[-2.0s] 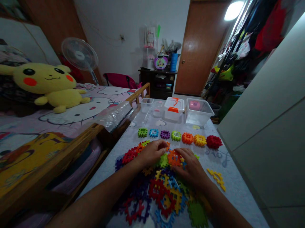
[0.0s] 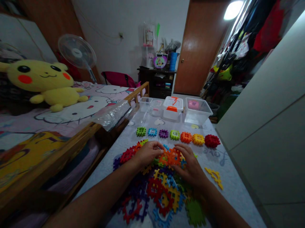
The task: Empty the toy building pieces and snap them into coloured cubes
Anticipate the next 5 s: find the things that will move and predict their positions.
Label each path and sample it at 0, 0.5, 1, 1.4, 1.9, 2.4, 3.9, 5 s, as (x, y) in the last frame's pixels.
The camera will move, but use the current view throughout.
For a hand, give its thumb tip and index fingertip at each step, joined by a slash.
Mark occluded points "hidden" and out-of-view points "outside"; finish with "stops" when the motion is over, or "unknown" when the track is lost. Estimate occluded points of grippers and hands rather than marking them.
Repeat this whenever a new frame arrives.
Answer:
orange building pieces: (174, 157) (172, 159) (181, 156) (190, 148) (187, 136) stops
left hand: (164, 153)/(165, 151) (167, 154)/(168, 153) (150, 145)/(150, 142) (138, 143)/(137, 140) (139, 145)/(139, 142) (138, 144)/(139, 143) (128, 162)/(133, 148) (134, 156)/(136, 143)
right hand: (173, 164)/(174, 149) (171, 167)/(170, 152) (180, 163)/(179, 150) (187, 153)/(187, 143) (186, 140)/(187, 133) (186, 140)/(187, 129) (189, 154)/(189, 152) (190, 154)/(190, 151)

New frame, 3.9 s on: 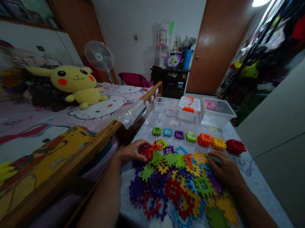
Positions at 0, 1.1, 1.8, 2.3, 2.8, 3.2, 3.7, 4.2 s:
red window pieces: (147, 153) (149, 148) (191, 166) (190, 164) (194, 158) (188, 160) stops
left hand: (147, 160)/(151, 147) (152, 155)/(154, 142) (193, 178)/(193, 149) (193, 179)/(193, 158) (185, 169)/(188, 151) (182, 166)/(186, 154) (185, 161)/(189, 146) (186, 164)/(188, 147)
right hand: (208, 159)/(207, 156) (210, 158)/(208, 155) (199, 172)/(198, 152) (194, 174)/(192, 159) (199, 168)/(202, 155) (190, 168)/(188, 153) (187, 166)/(186, 151) (187, 167)/(186, 151)

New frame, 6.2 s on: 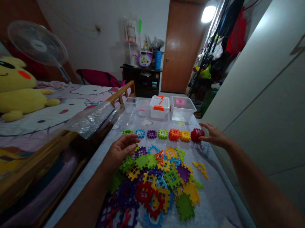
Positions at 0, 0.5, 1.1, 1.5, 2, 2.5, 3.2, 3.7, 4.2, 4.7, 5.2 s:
green window pieces: hidden hidden (122, 159) (122, 159) (122, 159) (122, 159) (125, 158) (127, 157) (128, 156) (129, 158) (133, 154)
pile of colourful building pieces: (151, 181) (148, 182) (148, 177) stops
left hand: (137, 144)/(136, 138) (130, 190)/(135, 159) (126, 225)/(137, 180) (130, 221)/(139, 183) (131, 202)/(138, 177) (123, 163)/(126, 151) (119, 156)/(128, 146) (125, 152)/(131, 147) (132, 162)/(135, 148) (132, 165)/(135, 148) (138, 158)/(136, 144)
right hand: (199, 138)/(197, 126) (162, 222)/(152, 177) (157, 225)/(144, 188) (161, 186)/(155, 175) (163, 177)/(156, 172) (166, 178)/(158, 174) (173, 167)/(168, 163) stops

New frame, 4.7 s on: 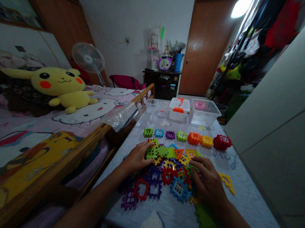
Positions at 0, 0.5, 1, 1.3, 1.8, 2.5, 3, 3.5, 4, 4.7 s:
green window pieces: (152, 153) (155, 151) (164, 151) (165, 151) (164, 150) (176, 166) (179, 170) (180, 171) (149, 131) (150, 131)
left hand: (153, 161)/(155, 146) (159, 155)/(157, 142) (167, 155)/(164, 145) (168, 155)/(164, 146) (165, 156)/(166, 143) (175, 179)/(180, 154) (177, 185)/(185, 162) (180, 184)/(184, 164) (150, 138)/(150, 130) (149, 135)/(149, 130)
right hand: (194, 169)/(189, 164) (194, 169)/(189, 164) (194, 169)/(190, 164) (195, 169)/(190, 164) (195, 169)/(190, 164) (184, 180)/(185, 159) (185, 179)/(184, 166) (186, 178)/(185, 168) (195, 172)/(194, 160) (196, 172)/(193, 161)

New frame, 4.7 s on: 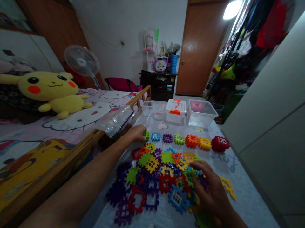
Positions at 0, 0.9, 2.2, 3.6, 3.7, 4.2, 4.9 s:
solid green square pieces: (132, 175) (132, 175) (131, 177) (158, 166) (159, 165) (160, 164) (162, 163)
left hand: (145, 139)/(146, 134) (140, 160)/(149, 153) (126, 180)/(142, 164) (156, 165)/(163, 159) (157, 164)/(164, 158) (158, 180)/(163, 159) (157, 177)/(164, 161)

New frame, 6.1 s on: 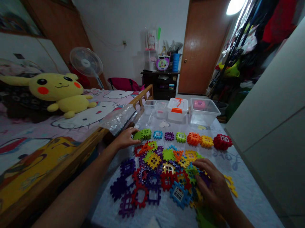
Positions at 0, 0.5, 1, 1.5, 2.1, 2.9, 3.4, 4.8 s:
solid green square pieces: (138, 135) (146, 131) stops
lime green window piece: (152, 146) (152, 146) (152, 146) (154, 146) (159, 150) (186, 164) (202, 163) (194, 174)
solid lime green square piece: (169, 155) (169, 155) (169, 155) (169, 155) (169, 155) (170, 155) (171, 155) (192, 174)
left hand: (141, 142)/(140, 133) (146, 136)/(147, 128) (147, 137)/(146, 125) (150, 152)/(156, 145) (156, 154)/(157, 149) (185, 174)/(189, 156) (171, 157)/(176, 148) (184, 174)/(191, 161)
right hand: (197, 175)/(193, 165) (197, 174)/(193, 165) (197, 175)/(193, 165) (197, 175)/(193, 166) (198, 176)/(193, 167) (202, 171)/(196, 156) (204, 171)/(199, 155) (190, 184)/(187, 163)

